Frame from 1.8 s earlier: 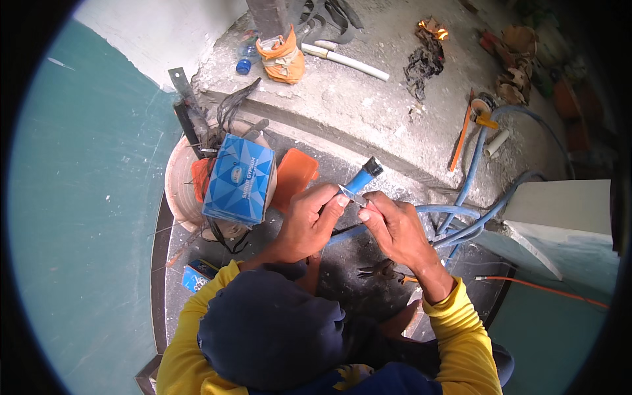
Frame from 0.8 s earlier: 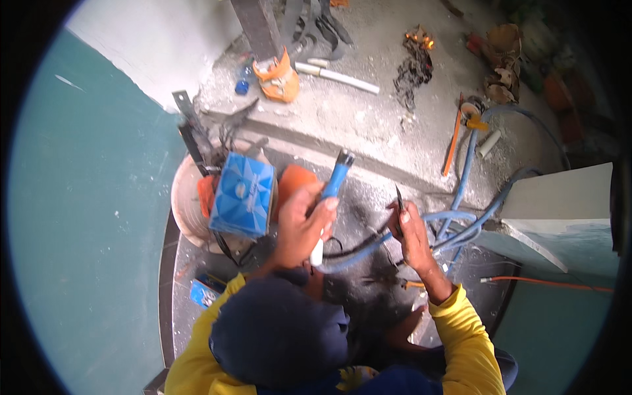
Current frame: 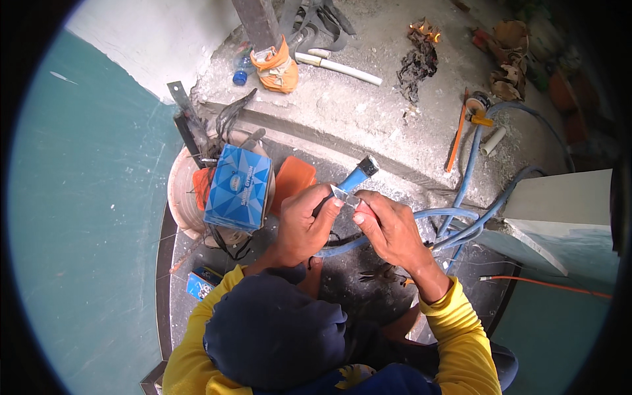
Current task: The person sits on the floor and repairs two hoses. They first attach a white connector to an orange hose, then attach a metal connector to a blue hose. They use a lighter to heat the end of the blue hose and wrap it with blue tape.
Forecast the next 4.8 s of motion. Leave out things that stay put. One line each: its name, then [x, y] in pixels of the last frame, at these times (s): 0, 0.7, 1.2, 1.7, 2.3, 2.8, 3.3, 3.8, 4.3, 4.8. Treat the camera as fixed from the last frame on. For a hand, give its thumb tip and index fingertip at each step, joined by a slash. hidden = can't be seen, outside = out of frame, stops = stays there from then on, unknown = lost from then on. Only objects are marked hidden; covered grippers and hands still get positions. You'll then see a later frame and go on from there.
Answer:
long blue hose: [434, 212] [423, 209] [438, 215] [436, 214] [437, 214] [437, 212] [435, 213] [441, 214] [441, 215] [420, 205]
blue hose stub with black tip: [359, 174] [332, 149] [364, 163] [368, 168] [368, 166] [363, 166] [333, 149] [371, 164] [378, 168] [356, 150]
red utility knife: [361, 206] [376, 216] [372, 203] [371, 208] [370, 207] [362, 198] [392, 199] [374, 201] [376, 203] [371, 219]
left hand: [339, 199]/[335, 200] [305, 170]/[317, 178] [339, 188]/[345, 194] [343, 192]/[345, 202] [342, 192]/[347, 194] [345, 197]/[345, 190] [307, 169]/[319, 175] [342, 189]/[346, 202] [349, 197]/[347, 198] [330, 179]/[329, 174]
right hand: [354, 218]/[358, 198] [377, 220]/[372, 217] [368, 216]/[368, 197] [366, 218]/[368, 200] [365, 219]/[369, 200] [363, 208]/[371, 209] [394, 204]/[382, 211] [366, 213]/[369, 198] [367, 215]/[375, 199] [375, 214]/[382, 211]

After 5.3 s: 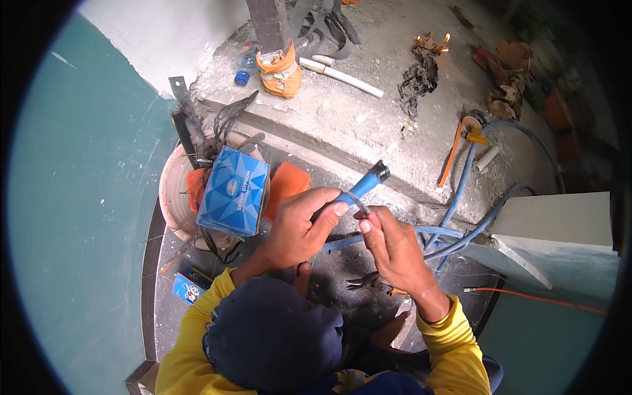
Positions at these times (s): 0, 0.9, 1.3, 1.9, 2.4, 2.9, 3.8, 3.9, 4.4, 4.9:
long blue hose: [433, 230] [437, 233] [411, 238] [421, 233] [487, 258] [550, 311] [405, 246] [400, 244] [452, 226] [452, 226]
blue hose stub with black tip: [369, 180] [319, 213] stops
red utility knife: [370, 216] [391, 213] [337, 250] [345, 278] [364, 231] [432, 139] [440, 144] stops
short white pipe sleeve: hidden hidden [305, 230] [283, 163] [388, 235] stops
long white PVC pipe: [354, 82] [354, 82] [354, 82] [354, 82] [354, 82] [354, 82] [347, 79] [349, 81] [418, 128] [407, 167]
short scorched white pipe piece: [312, 65] [312, 65] [312, 65] [312, 65] [312, 65] [312, 65] [310, 64] [312, 63] [388, 104] [382, 120]
left hand: [342, 209]/[342, 199] [313, 197]/[323, 194] [286, 156]/[318, 157] [285, 95]/[297, 97] [365, 146]/[361, 139] [466, 54]/[435, 65] [316, 105]/[301, 114] [310, 127]/[289, 126] [373, 107]/[378, 100] [386, 155]/[385, 151]
right hand: [362, 227]/[366, 217] [376, 216]/[387, 227] [311, 264]/[312, 243] [327, 284]/[326, 278] [345, 244]/[348, 237] [442, 130]/[440, 124] [360, 95]/[363, 88] [361, 94]/[365, 89] [428, 152]/[425, 142] [397, 176]/[406, 172]

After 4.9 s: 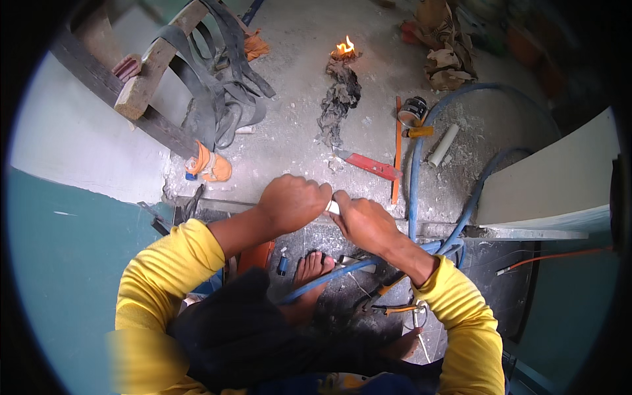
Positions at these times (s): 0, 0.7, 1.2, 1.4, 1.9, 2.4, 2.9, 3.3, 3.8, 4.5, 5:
long white PVC pipe: [334, 206] [357, 192] [360, 200] [359, 195] [360, 197] [361, 217] [358, 216] [419, 260] [371, 246] [362, 217] [359, 225]
short scorched white pipe piece: [294, 173] [304, 189] [307, 203] [307, 202] [310, 205] [342, 209] [340, 210] [258, 142] [274, 157] [328, 211] [348, 222]
left hand: [315, 201]/[312, 198] [301, 197]/[299, 192] [312, 219]/[305, 211] [309, 216]/[303, 209] [315, 224]/[303, 217] [331, 207]/[324, 204] [329, 214]/[325, 206] [251, 154]/[251, 145] [272, 164]/[276, 149] [323, 223]/[332, 208] [334, 236]/[344, 214]
right hand: [333, 215]/[345, 206] [410, 194]/[391, 187] [409, 186]/[398, 185] [416, 180]/[402, 177] [405, 195]/[401, 180] [360, 225]/[360, 216] [357, 227]/[380, 220] [417, 260]/[418, 274] [364, 258]/[366, 263] [371, 230]/[372, 214] [362, 231]/[362, 230]

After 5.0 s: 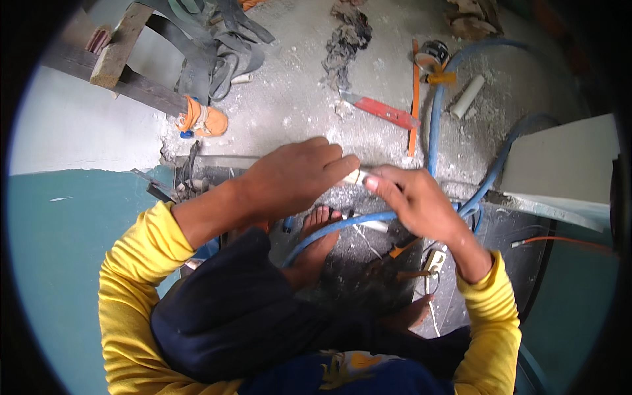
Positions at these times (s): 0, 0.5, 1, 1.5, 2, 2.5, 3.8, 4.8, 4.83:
long blue hose: [370, 217] [370, 217] [370, 217] [414, 216] [439, 95] [312, 172] [337, 97] [363, 133] [362, 133]
long white PVC pipe: [366, 179] [361, 174] [338, 214] [246, 66] [263, 72] stops
short scorched white pipe piece: [351, 176] [341, 174] [323, 203] [238, 97] [246, 105] stops
crumpled brown paper sack: [472, 20] [472, 20] [472, 20] [472, 20] [472, 20] [472, 20] [472, 20] outside outside
left hand: [339, 191]/[350, 166] [331, 184]/[324, 168] [300, 198]/[307, 191] [250, 97]/[241, 101] [231, 61]/[216, 69] [281, 24]/[292, 26] [317, 2]/[323, 11] [305, 37]/[291, 34] [303, 39]/[288, 33]
right hand: [370, 186]/[371, 185] [355, 186]/[374, 178] [331, 228]/[337, 218] [335, 235]/[342, 224] [431, 116]/[428, 118] [326, 188]/[328, 183] [347, 129]/[357, 121] [480, 40]/[489, 30] [479, 40]/[486, 28]

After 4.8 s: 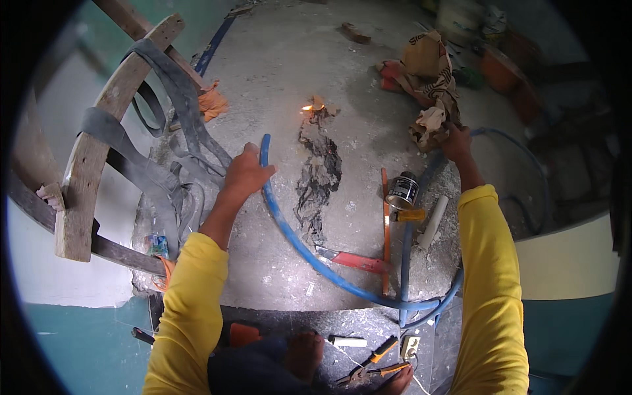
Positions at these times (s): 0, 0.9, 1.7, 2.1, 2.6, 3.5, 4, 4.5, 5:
long blue hose: [341, 281] [381, 299] stops
crumpled brown paper sack: [429, 87] [424, 115] [431, 132] [422, 128] [446, 144] [459, 149] [447, 166] [471, 117] [471, 117]
strip of brown paper: hidden hidden hidden hidden hidden hidden hidden [480, 280] [403, 168]
left hand: [269, 165]/[253, 155] [391, 106]/[383, 101] [422, 83]/[409, 63] [426, 59]/[426, 33] [460, 56]/[443, 64] [466, 64]/[456, 79] [460, 70]/[447, 73] outside [417, 100]/[417, 99]
right hand: [438, 137]/[445, 121] [466, 174]/[463, 161] [386, 139]/[372, 122] [452, 91]/[456, 79] [459, 43]/[459, 60] [483, 67]/[465, 82] [486, 130]/[492, 153] [501, 254]/[494, 260] [443, 157]/[446, 149]

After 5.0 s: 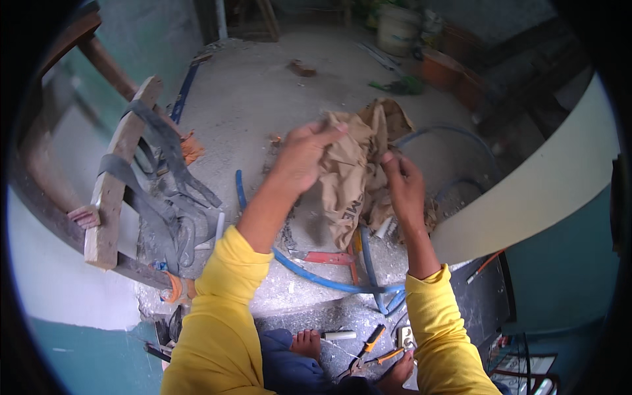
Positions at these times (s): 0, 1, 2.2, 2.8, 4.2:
long blue hose: [331, 283] [331, 283] [331, 283] [331, 283] [287, 265]
strip of brown paper: [346, 178] [306, 212] [336, 139] [327, 140] [317, 104]
left hand: [341, 126]/[346, 124] [268, 132]/[276, 143] [345, 178]/[340, 178] [309, 176]/[296, 178] [243, 175]/[239, 182]
right hand: [376, 162]/[384, 157] [306, 227]/[309, 234] [337, 114]/[333, 113] [332, 107]/[334, 126] [319, 89]/[327, 91]

